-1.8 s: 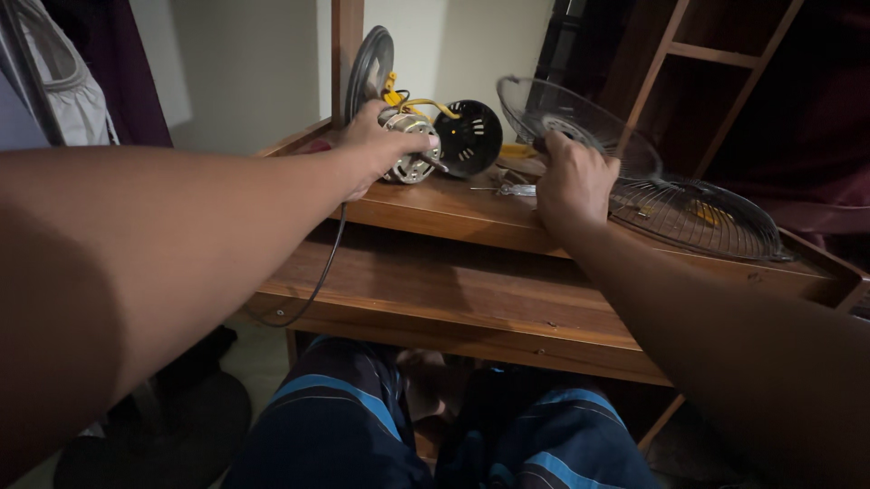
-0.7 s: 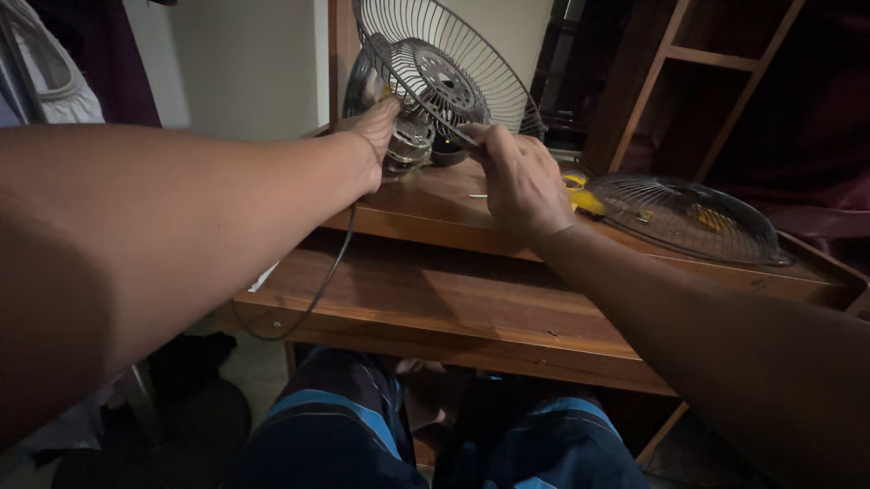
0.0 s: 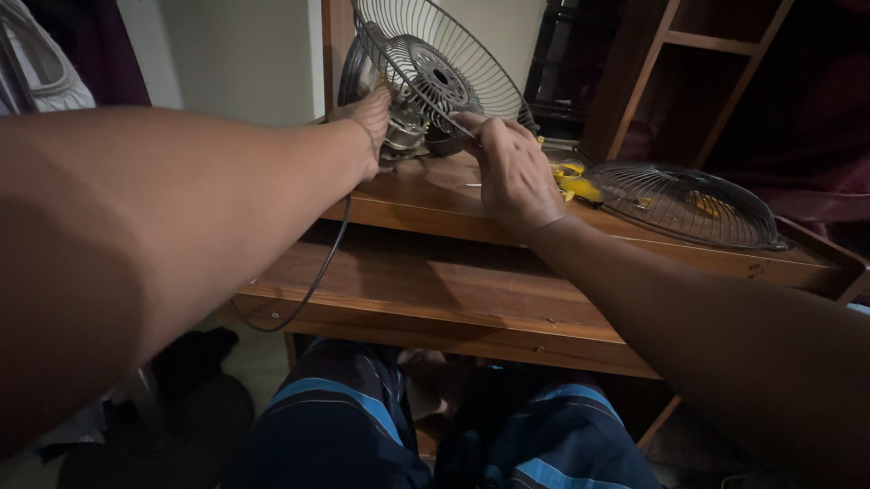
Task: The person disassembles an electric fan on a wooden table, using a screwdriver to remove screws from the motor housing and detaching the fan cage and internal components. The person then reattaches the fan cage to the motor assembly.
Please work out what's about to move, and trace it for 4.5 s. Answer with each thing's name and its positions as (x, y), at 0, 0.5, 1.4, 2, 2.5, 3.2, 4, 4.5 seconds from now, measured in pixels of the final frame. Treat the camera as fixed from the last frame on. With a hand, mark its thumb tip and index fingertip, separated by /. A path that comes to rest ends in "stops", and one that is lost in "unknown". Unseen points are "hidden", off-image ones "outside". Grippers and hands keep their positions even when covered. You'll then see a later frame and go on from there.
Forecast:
wire fan cage with perforated metal hub: (440, 75) (404, 92) (424, 96) (411, 102) stops
left hand: (392, 80)/(414, 104) (385, 106)/(396, 137) (392, 65)/(435, 96) (392, 74)/(433, 99) (397, 70)/(437, 101) (400, 80)/(439, 108) (395, 75)/(435, 103) (395, 77)/(432, 101)
right hand: (476, 147)/(466, 123) (457, 169)/(444, 154) (459, 195)/(428, 129) (486, 191)/(430, 138) (444, 205)/(424, 141) (466, 200)/(429, 143) (470, 199)/(432, 143) (479, 193)/(435, 159)

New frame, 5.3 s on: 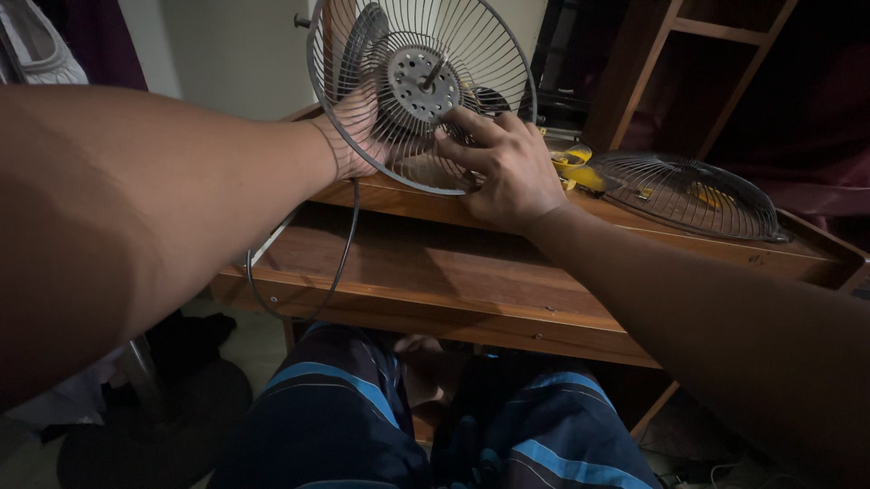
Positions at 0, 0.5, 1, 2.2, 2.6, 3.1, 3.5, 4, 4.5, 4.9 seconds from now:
left hand: (397, 49)/(436, 76) (393, 49)/(432, 81) (402, 53)/(438, 81) (397, 51)/(434, 78) (376, 42)/(432, 69) (346, 19)/(426, 56) (341, 15)/(430, 55) (344, 19)/(421, 56) (333, 25)/(413, 58) (343, 24)/(418, 59)
right hand: (471, 179)/(438, 148) (452, 182)/(434, 141) (469, 182)/(439, 135) (473, 181)/(438, 131) (468, 182)/(439, 131) (465, 183)/(439, 131) (474, 182)/(465, 102) (522, 178)/(520, 178) (489, 176)/(501, 165) (535, 114)/(535, 114)

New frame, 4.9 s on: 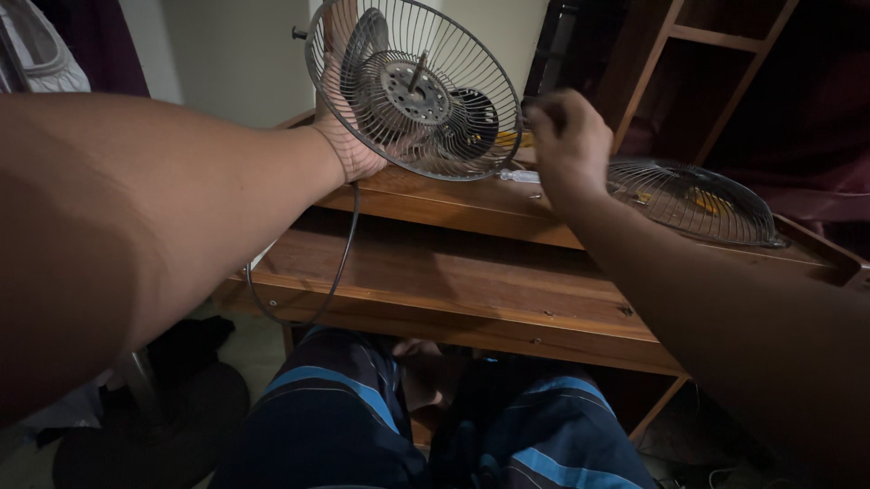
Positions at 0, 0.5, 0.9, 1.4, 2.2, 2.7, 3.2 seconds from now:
wire fan cage with perforated metal hub: (413, 88) (425, 91) stops
left hand: (343, 28)/(418, 62) (391, 74)/(424, 81) (393, 61)/(431, 83) (392, 61)/(432, 84) (395, 60)/(431, 89) (398, 57)/(440, 90) (404, 63)/(435, 95)
right hand: (535, 117)/(535, 117) (445, 127)/(433, 114) (440, 124)/(431, 109) (442, 121)/(441, 111) (436, 129)/(442, 121) stops

